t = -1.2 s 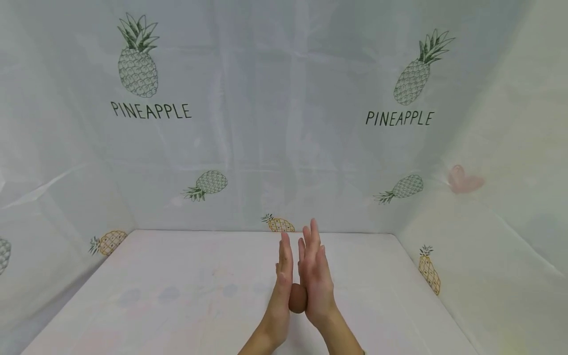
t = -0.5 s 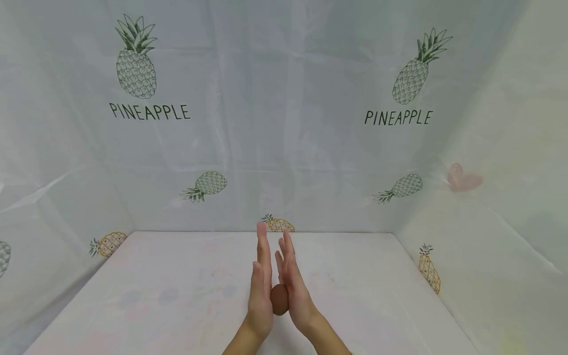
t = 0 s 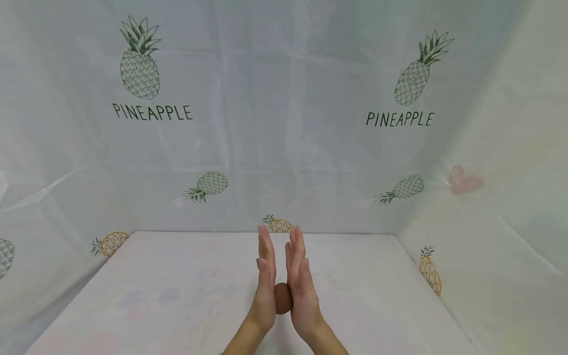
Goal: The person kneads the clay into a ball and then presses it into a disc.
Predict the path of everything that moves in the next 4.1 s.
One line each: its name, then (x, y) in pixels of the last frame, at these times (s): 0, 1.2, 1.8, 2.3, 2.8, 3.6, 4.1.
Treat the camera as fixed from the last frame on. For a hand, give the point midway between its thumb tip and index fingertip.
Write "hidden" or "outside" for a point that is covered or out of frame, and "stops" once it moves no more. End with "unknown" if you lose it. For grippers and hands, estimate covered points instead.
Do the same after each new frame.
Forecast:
left hand: (261, 244) (268, 248) (259, 244) (281, 255) (274, 254) (247, 240) (266, 249)
right hand: (303, 244) (299, 244) (295, 246) (311, 239) (311, 237) (286, 249) (309, 243)

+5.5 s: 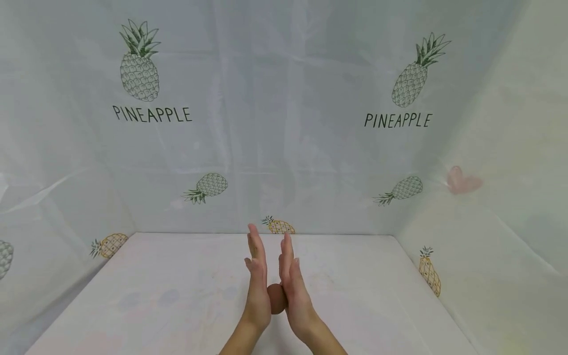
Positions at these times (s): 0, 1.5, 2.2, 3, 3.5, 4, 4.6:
brown clay lump: (277, 299) (272, 300) (289, 299) (282, 300) (274, 300) (296, 299) (287, 299)
left hand: (252, 243) (246, 242) (273, 253) (260, 251) (247, 242) (277, 258) (265, 256)
right hand: (293, 247) (284, 252) (305, 241) (293, 247) (289, 250) (317, 237) (300, 244)

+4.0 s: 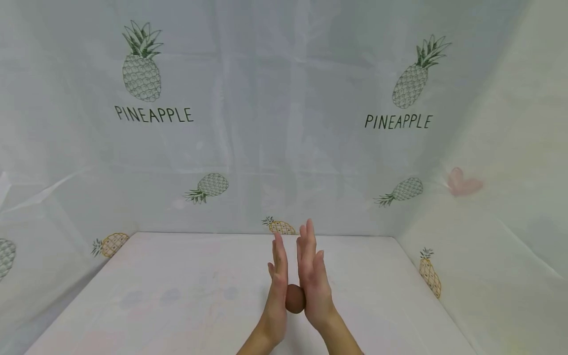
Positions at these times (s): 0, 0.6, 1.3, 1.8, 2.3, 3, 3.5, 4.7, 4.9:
brown clay lump: (296, 299) (286, 299) (281, 298) (285, 299) (280, 299) (282, 299) (281, 299) (289, 291) (297, 290)
left hand: (277, 258) (265, 255) (259, 249) (263, 253) (256, 250) (260, 252) (257, 251) (260, 243) (263, 244)
right hand: (317, 237) (299, 244) (296, 245) (298, 244) (295, 246) (297, 246) (296, 249) (304, 242) (306, 242)

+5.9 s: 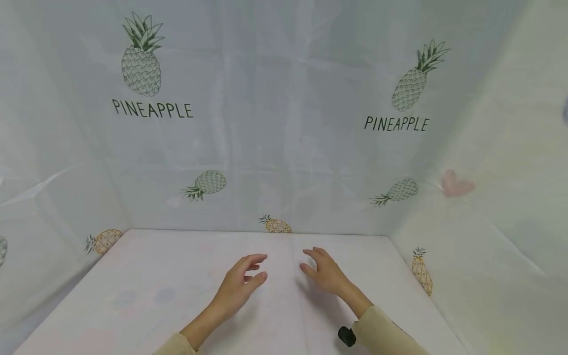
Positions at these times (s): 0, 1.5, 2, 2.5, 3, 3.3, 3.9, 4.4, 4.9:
left hand: (268, 269) (275, 287) (278, 290) (278, 287) (280, 289) (279, 289) (281, 286) (280, 282) (279, 279)

